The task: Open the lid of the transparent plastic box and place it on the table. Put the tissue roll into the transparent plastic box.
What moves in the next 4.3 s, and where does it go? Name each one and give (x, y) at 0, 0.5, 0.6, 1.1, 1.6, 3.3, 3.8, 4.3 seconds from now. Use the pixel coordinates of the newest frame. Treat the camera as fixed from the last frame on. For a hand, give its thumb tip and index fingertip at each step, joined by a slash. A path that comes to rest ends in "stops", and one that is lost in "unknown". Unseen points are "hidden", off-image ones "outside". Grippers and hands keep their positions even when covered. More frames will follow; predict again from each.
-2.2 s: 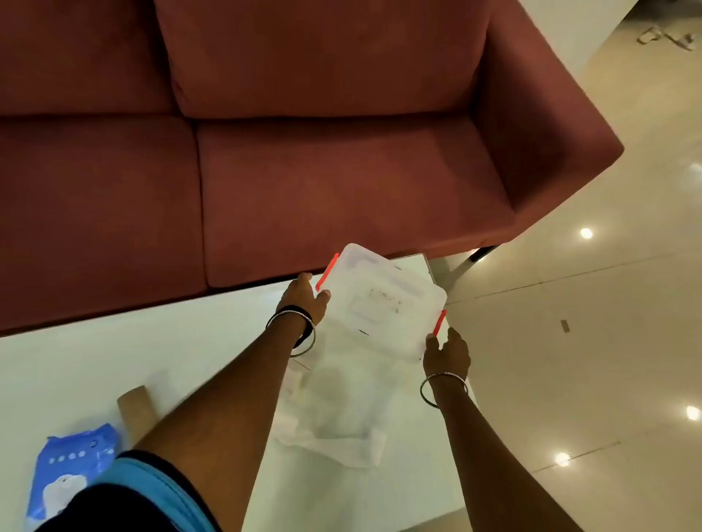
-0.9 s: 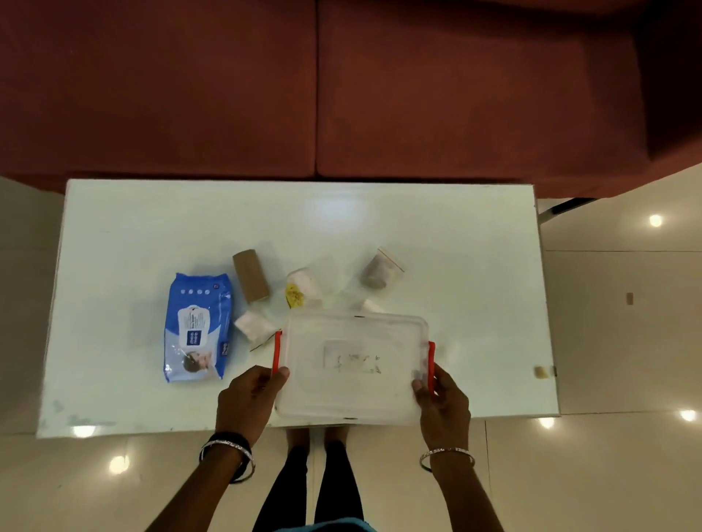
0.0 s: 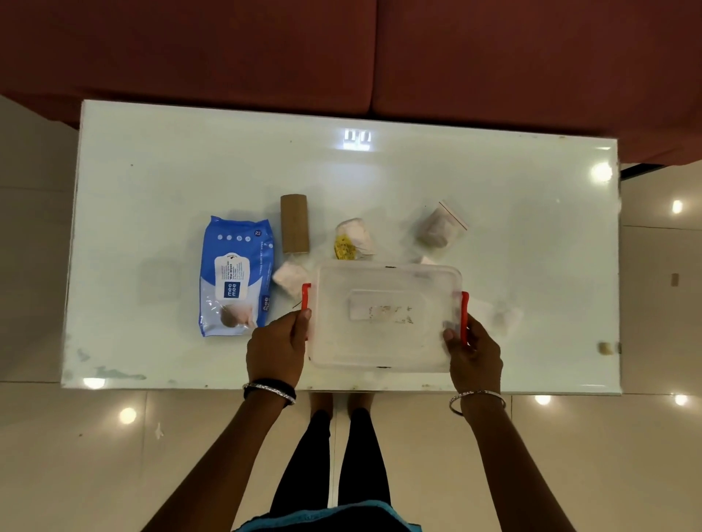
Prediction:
transparent plastic lid: (385, 316) (385, 314) (383, 313) (385, 315) (386, 315) (621, 315) (574, 267) (544, 236)
right hand: (446, 330)/(456, 312) (462, 319)/(449, 312) (466, 313)/(446, 317) (461, 326)/(454, 319) (291, 339)/(304, 282) outside unknown

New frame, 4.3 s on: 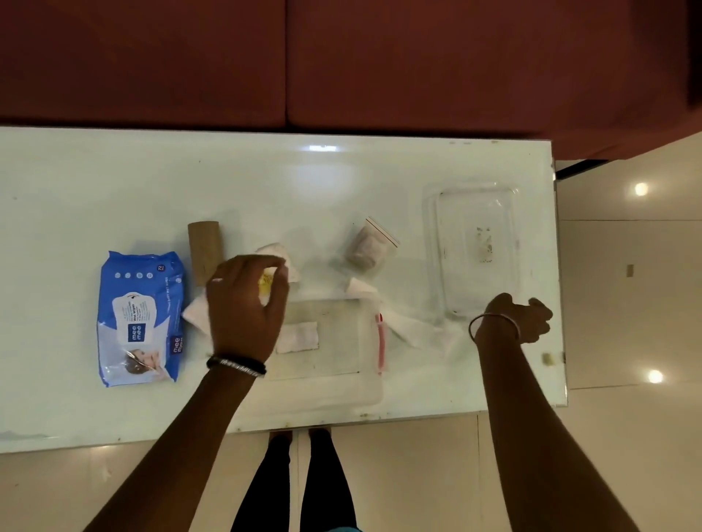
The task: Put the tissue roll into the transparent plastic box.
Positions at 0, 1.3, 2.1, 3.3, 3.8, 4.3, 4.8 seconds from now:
white gauze-like tissue roll: (401, 321) (368, 270) (250, 369) (199, 401) (196, 405) (200, 402) (207, 397)
left hand: (280, 264)/(280, 262) (355, 276)/(355, 255) (243, 379)/(251, 334) (179, 407)/(200, 361) (170, 402)/(198, 364) (184, 407)/(199, 367) (191, 399)/(206, 361)
right hand: (504, 305)/(525, 305) (375, 279)/(381, 266) (264, 358)/(273, 326) (207, 388)/(218, 360) (205, 394)/(215, 366) (206, 400)/(217, 370) (213, 398)/(224, 364)

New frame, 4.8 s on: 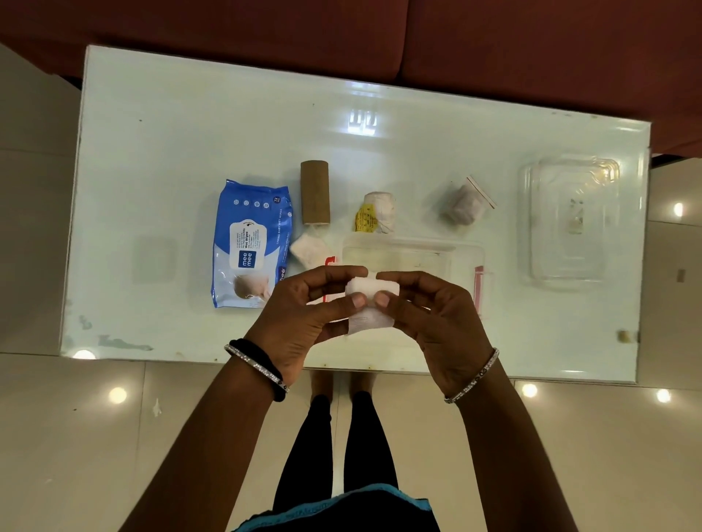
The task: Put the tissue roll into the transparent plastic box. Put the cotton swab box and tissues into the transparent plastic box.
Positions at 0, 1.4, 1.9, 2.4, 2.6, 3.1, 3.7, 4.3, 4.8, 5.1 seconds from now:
white gauze-like tissue roll: (372, 299) (379, 298) (354, 260) stops
white cotton pack with yellow label: (375, 213) (375, 213) (375, 213) (375, 213) (375, 213) (383, 214) (351, 208) (329, 264) (341, 286) (356, 296)
small zip bag of cotton swabs: (468, 202) (468, 202) (468, 202) (468, 202) (468, 202) (468, 202) (466, 205) (400, 287) (384, 271) (380, 264)
left hand: (362, 298)/(363, 271) (365, 291)/(361, 271) (334, 282)/(323, 268) (329, 261)/(321, 259) (330, 202)/(330, 206) (400, 216)/(372, 198) (367, 197)/(338, 184) (337, 257)/(318, 247) (355, 284)/(330, 266) (377, 290)/(345, 271)
right hand: (382, 298)/(380, 275) (374, 317)/(379, 291) (343, 262)/(359, 261) (358, 265)/(373, 264) (429, 232)/(430, 240) (485, 210)/(482, 209) (457, 195)/(482, 208) (398, 284)/(407, 279) (375, 259)/(396, 258) (393, 267)/(394, 274)

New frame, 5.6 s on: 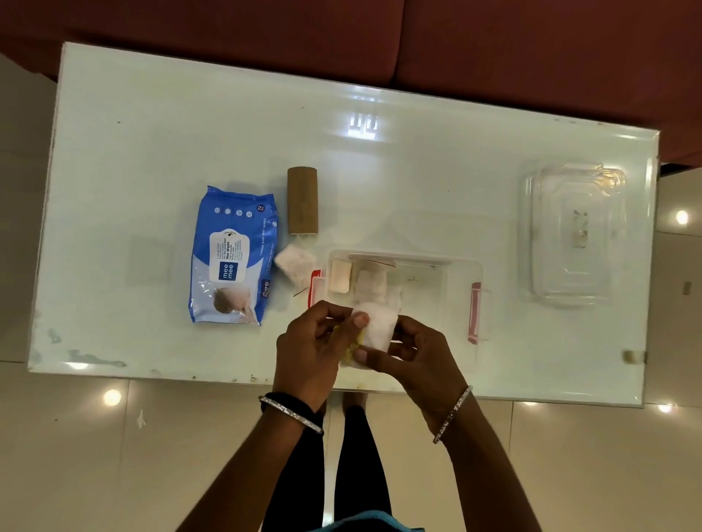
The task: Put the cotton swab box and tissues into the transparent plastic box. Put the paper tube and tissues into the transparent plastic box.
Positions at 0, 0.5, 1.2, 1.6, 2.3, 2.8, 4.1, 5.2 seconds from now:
white cotton pack with yellow label: (371, 332) (348, 318) stops
small white tissue packet: (295, 263) (295, 263) (295, 263) (296, 258) (297, 259) (283, 254) (341, 312) (407, 283)
brown cardboard tube: (303, 200) (303, 200) (303, 200) (303, 200) (300, 200) (396, 200) (391, 324) (389, 322)
left hand: (365, 315)/(355, 314) (316, 323)/(307, 310) (281, 269)/(281, 278) (302, 251)/(289, 279) (310, 258)/(287, 264) (294, 259)/(269, 251) (344, 312)/(329, 295) (328, 303)/(314, 276)
right hand: (358, 360)/(369, 321) (342, 328)/(367, 312) (359, 307)/(374, 306) (381, 270)/(375, 263) (286, 207)/(322, 189) (387, 213)/(404, 199) (404, 336)/(397, 310) (403, 292)/(423, 278)

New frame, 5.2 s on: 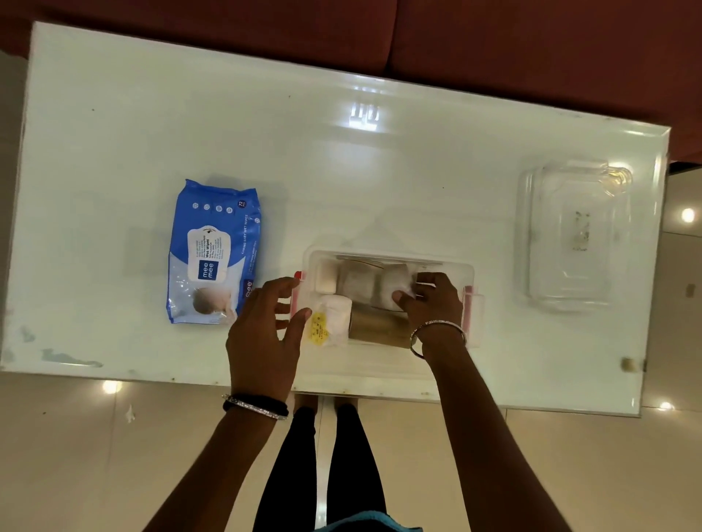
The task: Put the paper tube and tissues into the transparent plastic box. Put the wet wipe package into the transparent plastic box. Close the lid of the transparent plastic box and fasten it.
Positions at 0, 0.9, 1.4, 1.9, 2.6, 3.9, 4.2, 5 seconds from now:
small white tissue packet: (396, 285) (360, 279) hidden hidden hidden hidden hidden hidden
blue wet wipes package: (213, 253) (213, 253) (213, 258) (211, 258) (398, 315) (378, 296) (376, 295) (382, 303)
left hand: (309, 308)/(295, 279) (206, 324)/(177, 329) (203, 293)/(204, 302) (176, 288)/(174, 269) (369, 310)/(340, 294) (382, 329)/(368, 279) (386, 329)/(369, 278) (548, 183)/(557, 168)
right hand: (392, 295)/(414, 280) (264, 206)/(261, 203) (220, 229)/(247, 197) (237, 240)/(260, 238) (433, 338)/(445, 328) (380, 332)/(421, 282) (388, 336)/(417, 280) (583, 302)/(594, 299)

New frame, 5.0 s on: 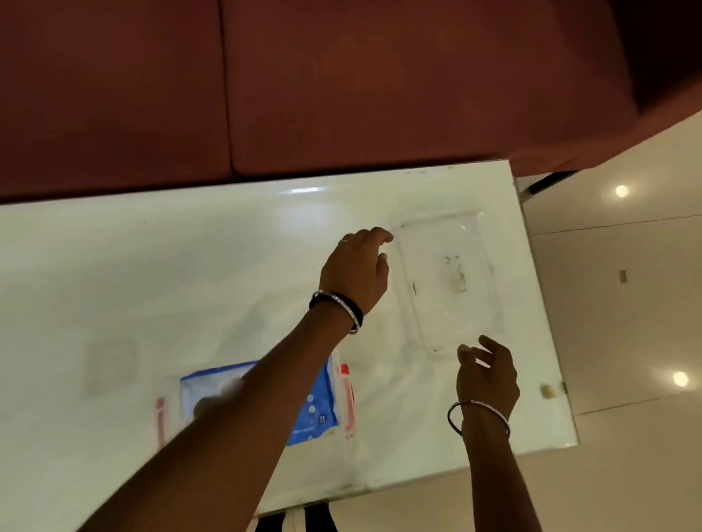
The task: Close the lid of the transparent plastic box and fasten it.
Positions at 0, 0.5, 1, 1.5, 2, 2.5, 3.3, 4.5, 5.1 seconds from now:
transparent plastic box with red latches: (261, 422) (261, 422) (261, 422) (261, 422) (261, 422) (261, 422) (253, 421) (226, 390) (230, 335)
transparent plastic lid: (450, 281) (451, 281) (427, 286) (309, 357) (261, 424) (266, 415) (268, 414) (243, 378) (246, 328)
blue wet wipes package: (269, 404) (269, 404) (269, 404) (269, 404) (269, 404) (269, 404) (269, 404) (247, 365) (252, 320)
left hand: (380, 253)/(389, 234) (422, 232)/(414, 202) (330, 243)/(344, 248) (199, 372)/(190, 321) (155, 457)/(132, 406) (163, 452)/(146, 413) (161, 450)/(159, 431) (124, 411)/(108, 378) (133, 355)/(109, 321)
right hand: (464, 349)/(477, 341) (468, 352)/(498, 344) (474, 357)/(488, 345) (400, 351)/(413, 320) (334, 396)/(357, 360) (331, 389)/(352, 358) (330, 404)/(328, 385) (312, 366)/(332, 343) (318, 308)/(337, 288)

